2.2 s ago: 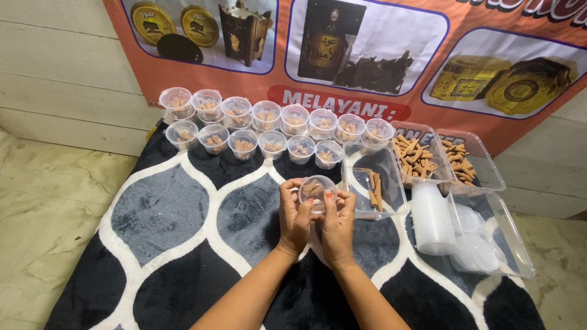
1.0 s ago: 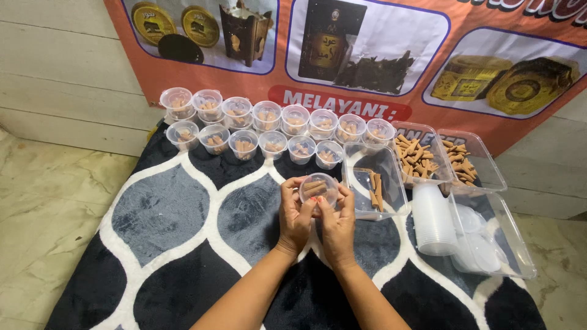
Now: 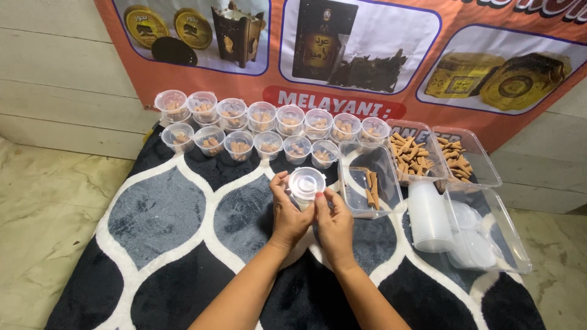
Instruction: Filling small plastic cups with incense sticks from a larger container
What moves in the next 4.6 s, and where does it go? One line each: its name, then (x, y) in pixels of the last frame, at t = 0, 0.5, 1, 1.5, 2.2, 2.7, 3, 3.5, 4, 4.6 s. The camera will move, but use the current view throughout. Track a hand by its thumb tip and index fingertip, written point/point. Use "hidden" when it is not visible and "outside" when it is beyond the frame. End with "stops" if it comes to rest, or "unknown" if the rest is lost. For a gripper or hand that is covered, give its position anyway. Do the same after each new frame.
small lidded plastic cup of incense cones: (306, 186) (314, 186) (317, 150) (322, 144) stops
left hand: (318, 200)/(286, 174) (326, 202)/(300, 176) (332, 162)/(306, 142) (332, 159)/(312, 141) (333, 156)/(317, 138) (333, 153)/(315, 137) (319, 150)/(314, 139) (320, 179)/(317, 168) (347, 194)/(338, 180) (360, 203)/(344, 182)
right hand: (319, 195)/(320, 190) (377, 181)/(380, 177) (372, 181)/(377, 176) (337, 206)/(343, 193) (347, 195)/(345, 193) (392, 179)/(390, 183) (471, 185)/(467, 190) (449, 189)/(449, 190) (439, 173)/(439, 173) (425, 191)/(411, 183)

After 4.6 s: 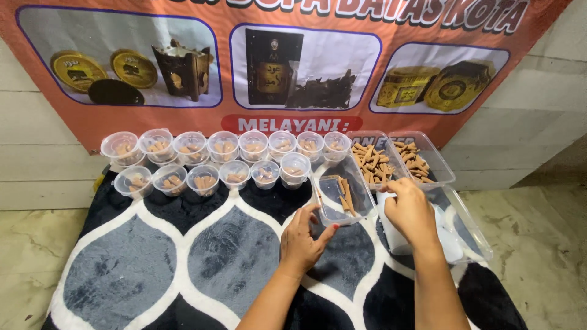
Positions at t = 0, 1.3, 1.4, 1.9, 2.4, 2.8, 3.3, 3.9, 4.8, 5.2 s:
clear rectangular plastic tub: (341, 192) (341, 189) (342, 190) (340, 191) (337, 195) (340, 193) (338, 191) (345, 174) (346, 182) (343, 179)
clear rectangular plastic tub: (376, 159) (383, 152) (387, 150) (397, 159) (389, 171) (376, 171) (415, 149) (372, 277) (356, 205) (348, 205)
left hand: (337, 227)/(318, 206) (332, 224)/(329, 216) (332, 224)/(329, 216) (331, 224)/(328, 217) (333, 224)/(331, 218) (332, 224)/(331, 217) (332, 227)/(325, 217) (334, 226)/(326, 217) (340, 228)/(333, 221) (333, 225)/(320, 202)
right hand: (394, 200)/(380, 194) (389, 179)/(388, 184) (392, 178)/(390, 181) (422, 192)/(412, 192) (418, 195)/(413, 200) (388, 196)/(384, 196) (446, 212)/(429, 211) (393, 325)/(393, 321) (365, 236)/(364, 214) (360, 205)/(357, 205)

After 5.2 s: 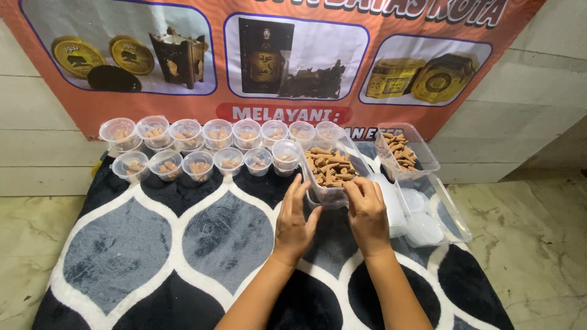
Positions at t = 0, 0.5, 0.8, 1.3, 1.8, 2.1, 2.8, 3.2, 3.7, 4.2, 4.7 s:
clear rectangular tub of incense cones: (405, 151) (405, 151) (405, 151) (404, 147) (368, 146) (367, 145) (365, 150) stops
small clear plastic cup: hidden hidden hidden hidden hidden hidden hidden (391, 234) (396, 247) (296, 218) (292, 208)
left hand: (322, 207)/(310, 184) (317, 204)/(308, 181) (319, 207)/(307, 180) (319, 206)/(311, 180) (319, 206)/(311, 180) (319, 205)/(311, 180) (315, 209)/(301, 186) (312, 213)/(302, 193) (323, 246)/(309, 215) (309, 230)/(293, 202) (305, 217)/(283, 191)
right hand: (347, 189)/(344, 188) (343, 200)/(336, 191) (378, 179)/(375, 173) (393, 159)/(395, 157) (358, 162)/(356, 158) (358, 161)/(351, 157) (426, 220)/(420, 211) (401, 229)/(397, 239) (410, 242)/(404, 236) (331, 197)/(322, 195) (327, 185)/(329, 197)

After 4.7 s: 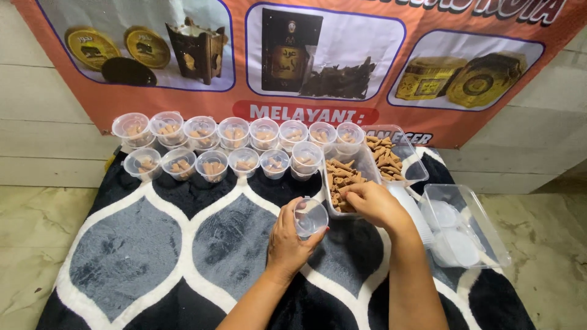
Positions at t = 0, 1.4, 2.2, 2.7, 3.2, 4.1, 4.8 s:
right hand: (349, 195)/(351, 208) (339, 187)/(335, 181) (304, 223)/(306, 223) (370, 183)/(361, 183) (362, 183)/(358, 181) (312, 224)/(311, 223) (356, 186)/(351, 188)

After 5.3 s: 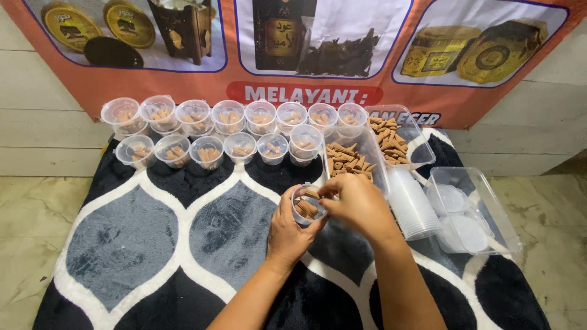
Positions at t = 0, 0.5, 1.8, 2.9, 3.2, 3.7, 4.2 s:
round clear plastic lid: hidden hidden hidden (481, 216) (482, 213) (476, 210) (468, 214)
right hand: (324, 200)/(321, 200) (327, 200)/(323, 198) (330, 203)/(330, 203) (487, 214)/(491, 215) (496, 211)/(491, 204) (480, 207)/(479, 206) (460, 208)/(469, 203)

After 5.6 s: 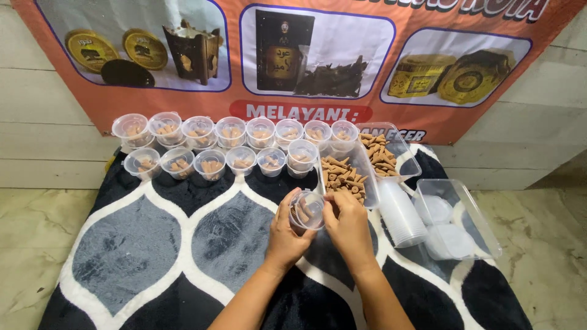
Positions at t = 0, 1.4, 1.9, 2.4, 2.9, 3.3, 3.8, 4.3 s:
small clear plastic cup: (306, 213) (289, 216) (289, 214) (288, 212) (289, 209) (291, 207) (292, 205) (290, 211)
round clear plastic lid: (310, 209) (288, 212) (288, 210) (287, 208) (289, 205) (291, 203) (292, 201) (289, 207)
left hand: (318, 226)/(299, 190) (278, 207)/(285, 196) (282, 209)/(276, 197) (281, 206)/(278, 195) (278, 207)/(278, 195) (284, 210)/(275, 200) (284, 210)/(276, 199) (285, 210)/(281, 196)
right hand: (328, 203)/(324, 199) (298, 211)/(296, 199) (302, 208)/(300, 201) (290, 217)/(298, 196) (300, 211)/(306, 208) (297, 211)/(304, 198) (298, 211)/(306, 195) (295, 212)/(303, 199)

